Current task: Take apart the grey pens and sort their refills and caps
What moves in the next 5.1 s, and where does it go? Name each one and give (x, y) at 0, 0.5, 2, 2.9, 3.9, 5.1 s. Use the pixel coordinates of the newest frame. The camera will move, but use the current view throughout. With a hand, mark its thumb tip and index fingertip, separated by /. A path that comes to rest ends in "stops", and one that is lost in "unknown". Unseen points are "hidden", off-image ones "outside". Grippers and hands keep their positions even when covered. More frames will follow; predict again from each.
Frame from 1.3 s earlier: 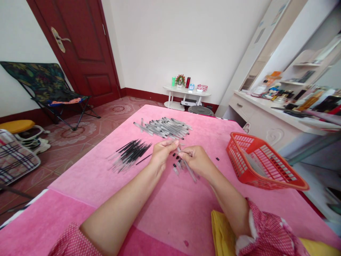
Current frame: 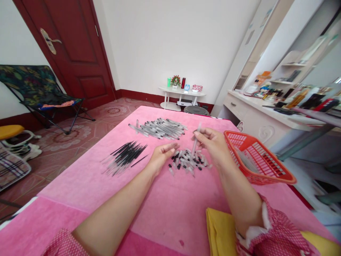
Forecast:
grey translucent pen: (196, 140) (244, 143) hidden hidden hidden hidden
grey translucent pen: hidden hidden (169, 138) (190, 142) stops
left hand: (176, 150)/(178, 144) (170, 147)/(171, 143) (169, 146)/(170, 145) (178, 150)/(177, 146) (175, 148)/(177, 155) (177, 149)/(175, 155)
right hand: (196, 132)/(195, 134) (243, 144)/(246, 144) (175, 145)/(173, 139) (187, 140)/(187, 145) (185, 143)/(184, 145) (189, 140)/(188, 142)

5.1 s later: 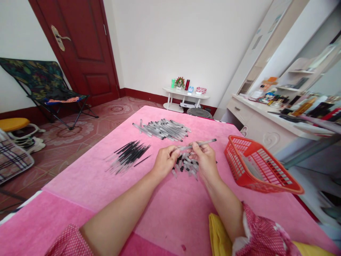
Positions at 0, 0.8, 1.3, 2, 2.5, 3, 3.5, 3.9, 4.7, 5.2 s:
grey translucent pen: (197, 145) (201, 144) (202, 142) (200, 145) (263, 132) (203, 148) (194, 159) stops
left hand: (182, 151)/(180, 158) (181, 147)/(180, 158) (185, 149)/(184, 149) (181, 146)/(180, 158) (196, 159)/(191, 171) (186, 160)/(187, 153) (181, 151)/(184, 150) (180, 150)/(178, 157) (177, 147)/(177, 155) (182, 152)/(181, 154)
right hand: (194, 143)/(193, 144) (194, 145)/(193, 144) (195, 142)/(193, 143) (193, 144)/(192, 146) (266, 123)/(255, 132) (198, 142)/(196, 148) (187, 162)/(191, 170) (191, 163)/(190, 166) (191, 163)/(191, 164) (193, 163)/(190, 162)

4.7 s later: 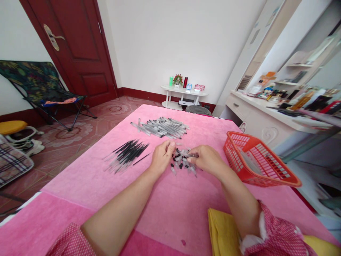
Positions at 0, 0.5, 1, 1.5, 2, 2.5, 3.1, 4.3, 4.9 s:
grey translucent pen: (193, 155) (193, 155) (195, 153) (194, 153) (198, 152) (204, 148) (204, 148) hidden hidden
thin black pen refill: hidden hidden hidden hidden (174, 146) (135, 126) (148, 150) stops
left hand: (175, 144)/(176, 152) (180, 149)/(179, 151) (173, 144)/(168, 157) (183, 149)/(180, 150) (176, 147)/(174, 150) (132, 125)/(126, 126) (141, 129)/(132, 133) (169, 150)/(166, 156) (170, 150)/(168, 155)
right hand: (190, 160)/(189, 160) (191, 159)/(189, 158) (195, 157)/(192, 156) (194, 158)/(190, 156) (197, 156)/(195, 154) (202, 151)/(200, 150) (202, 153)/(200, 151) (252, 155)/(239, 152) (182, 140)/(178, 138)

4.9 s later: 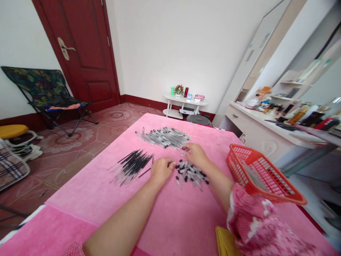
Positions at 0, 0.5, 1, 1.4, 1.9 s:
grey translucent pen: hidden (180, 145) (179, 150) (183, 161) (192, 148)
left hand: (176, 162)/(174, 167) (174, 163)/(173, 168) (175, 162)/(174, 167) (173, 157)/(175, 147) (180, 156)/(182, 161)
right hand: (187, 153)/(183, 150) (182, 149)/(182, 149) (186, 166)/(182, 167) (191, 170)/(190, 173) (187, 159)/(186, 156)

